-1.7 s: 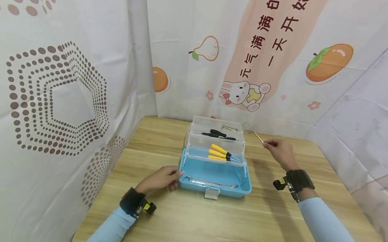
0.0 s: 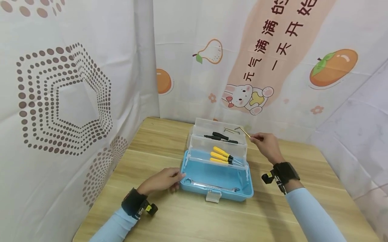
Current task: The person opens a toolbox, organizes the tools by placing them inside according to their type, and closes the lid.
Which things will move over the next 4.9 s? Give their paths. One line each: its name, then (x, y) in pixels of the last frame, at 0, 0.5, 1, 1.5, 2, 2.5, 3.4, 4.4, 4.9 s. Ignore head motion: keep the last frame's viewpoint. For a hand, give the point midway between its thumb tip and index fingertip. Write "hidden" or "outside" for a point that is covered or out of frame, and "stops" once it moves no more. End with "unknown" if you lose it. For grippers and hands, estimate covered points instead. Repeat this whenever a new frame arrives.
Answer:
brass-colored hex key: (245, 132) (239, 130) (235, 128) (230, 128) (226, 130) (224, 131) (223, 130) (223, 130) hidden
right hand: (255, 138) (251, 136) (246, 133) (242, 132) (238, 131) (240, 131) (247, 154) (256, 151) (258, 162)

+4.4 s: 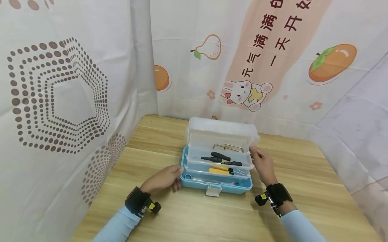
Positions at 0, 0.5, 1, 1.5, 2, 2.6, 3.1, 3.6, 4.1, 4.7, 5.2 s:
blue toolbox with clear lid: (218, 161) (218, 166) (218, 166) (217, 167) (217, 166) (216, 165) (216, 165) (217, 164) (217, 165) (217, 165) (237, 158)
left hand: (186, 175) (186, 173) (183, 164) (193, 165) (192, 168) (192, 168) (192, 168) (192, 168) (190, 167) (192, 169) (215, 164)
right hand: (255, 147) (257, 159) (254, 168) (252, 171) (232, 201) (220, 197) (219, 180) (216, 179) (232, 174) (245, 178) (264, 172)

